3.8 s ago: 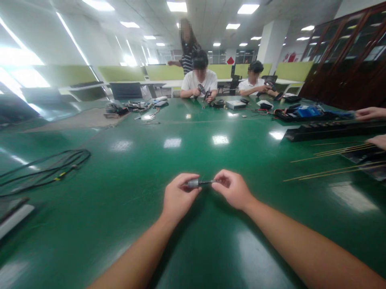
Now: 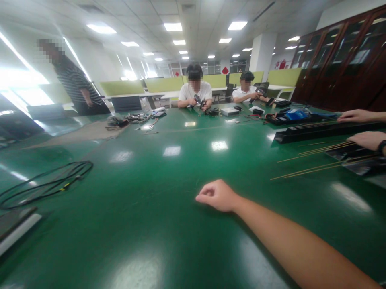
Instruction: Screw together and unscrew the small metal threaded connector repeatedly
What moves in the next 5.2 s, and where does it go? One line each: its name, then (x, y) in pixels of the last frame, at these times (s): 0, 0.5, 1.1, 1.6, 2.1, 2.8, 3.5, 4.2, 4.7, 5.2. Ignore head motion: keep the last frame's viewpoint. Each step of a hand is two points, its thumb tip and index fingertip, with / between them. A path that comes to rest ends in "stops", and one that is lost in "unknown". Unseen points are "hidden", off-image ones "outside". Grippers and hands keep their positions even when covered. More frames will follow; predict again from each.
small metal threaded connector: hidden hidden hidden (163, 192) (195, 191) (193, 185) (194, 188) (194, 192) stops
right hand: (196, 200)/(199, 201) (197, 200)/(199, 201) (197, 200)/(199, 201) (203, 192)/(203, 193) (210, 194)/(202, 183) (209, 194)/(201, 186) (209, 194)/(202, 187) (201, 199)/(198, 190) (200, 197)/(199, 195) (201, 197)/(201, 196)

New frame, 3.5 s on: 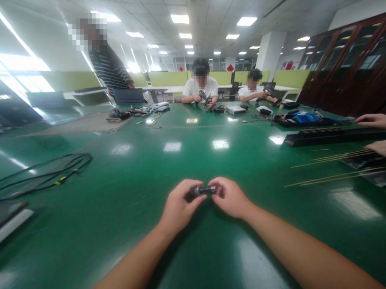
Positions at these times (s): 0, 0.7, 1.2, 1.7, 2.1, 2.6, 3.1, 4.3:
small metal threaded connector: (200, 190) (201, 195) (202, 196) (203, 197) (201, 195) (200, 194) (197, 192) (190, 186)
left hand: (204, 195)/(203, 186) (203, 198)/(205, 189) (204, 199)/(207, 192) (204, 199)/(206, 192) (203, 198)/(205, 191) (202, 196)/(204, 189) (200, 195)/(201, 187) (196, 191)/(194, 183)
right hand: (216, 197)/(209, 189) (208, 202)/(206, 193) (208, 201)/(207, 198) (208, 200)/(208, 199) (208, 201)/(209, 198) (209, 198)/(210, 197) (211, 196)/(211, 194) (219, 180)/(220, 190)

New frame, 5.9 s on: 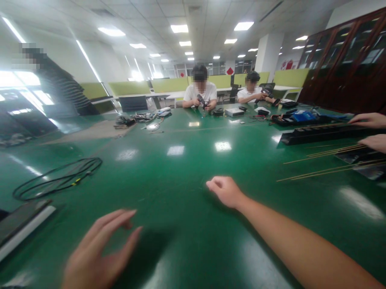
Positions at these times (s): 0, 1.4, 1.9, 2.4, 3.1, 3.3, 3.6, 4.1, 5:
right hand: (206, 184)/(211, 192) (200, 199)/(202, 199) (201, 200)/(202, 199) (201, 200)/(203, 200) (208, 180)/(213, 198) (207, 181)/(213, 199) (207, 181)/(213, 200) (207, 181)/(214, 200) (204, 199)/(204, 192)

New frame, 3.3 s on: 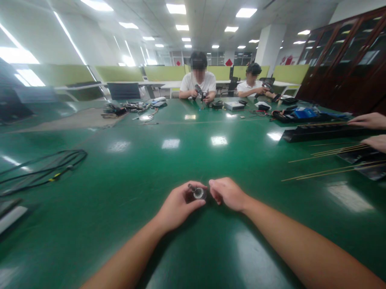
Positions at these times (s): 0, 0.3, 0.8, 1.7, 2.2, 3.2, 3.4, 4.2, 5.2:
left hand: (204, 201)/(206, 190) (204, 198)/(204, 188) (205, 199)/(201, 191) (198, 198)/(201, 188) (199, 200)/(199, 189) (200, 202)/(198, 195) (200, 202)/(198, 195) (199, 201)/(198, 193) (197, 197)/(195, 191)
right hand: (208, 181)/(214, 200) (208, 181)/(214, 201) (208, 181)/(215, 200) (205, 201)/(204, 192) (206, 202)/(203, 195) (205, 201)/(203, 199) (206, 201)/(204, 198) (205, 200)/(204, 198) (206, 197)/(206, 195)

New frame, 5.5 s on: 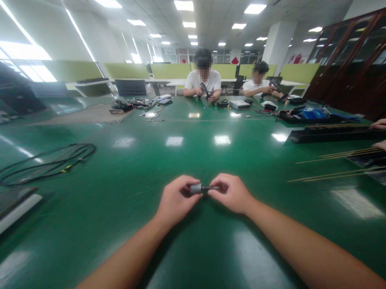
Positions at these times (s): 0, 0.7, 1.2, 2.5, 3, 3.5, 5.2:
small metal threaded connector: (198, 189) (196, 186) (195, 185) (121, 202) (75, 233) outside hidden
left hand: (200, 192)/(200, 185) (198, 190)/(197, 182) (198, 189)/(196, 181) (138, 204)/(127, 195) unknown
right hand: (211, 192)/(211, 190) (213, 189)/(212, 188) (214, 188)/(214, 187) (223, 173)/(220, 182) (221, 173)/(216, 181) (217, 178)/(213, 175) (209, 187)/(207, 177)

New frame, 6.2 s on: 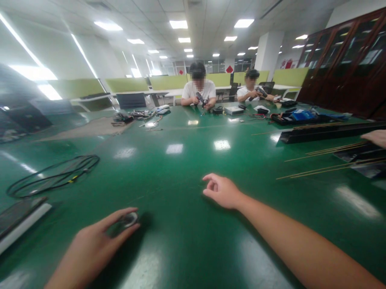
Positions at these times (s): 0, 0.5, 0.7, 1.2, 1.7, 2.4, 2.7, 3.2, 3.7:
right hand: (205, 192)/(203, 183) (205, 195)/(203, 190) (204, 196)/(204, 192) (205, 195)/(206, 193) (203, 198)/(206, 194) (203, 196)/(208, 196) (205, 195)/(208, 196) (210, 192)/(205, 183) (210, 191)/(204, 181)

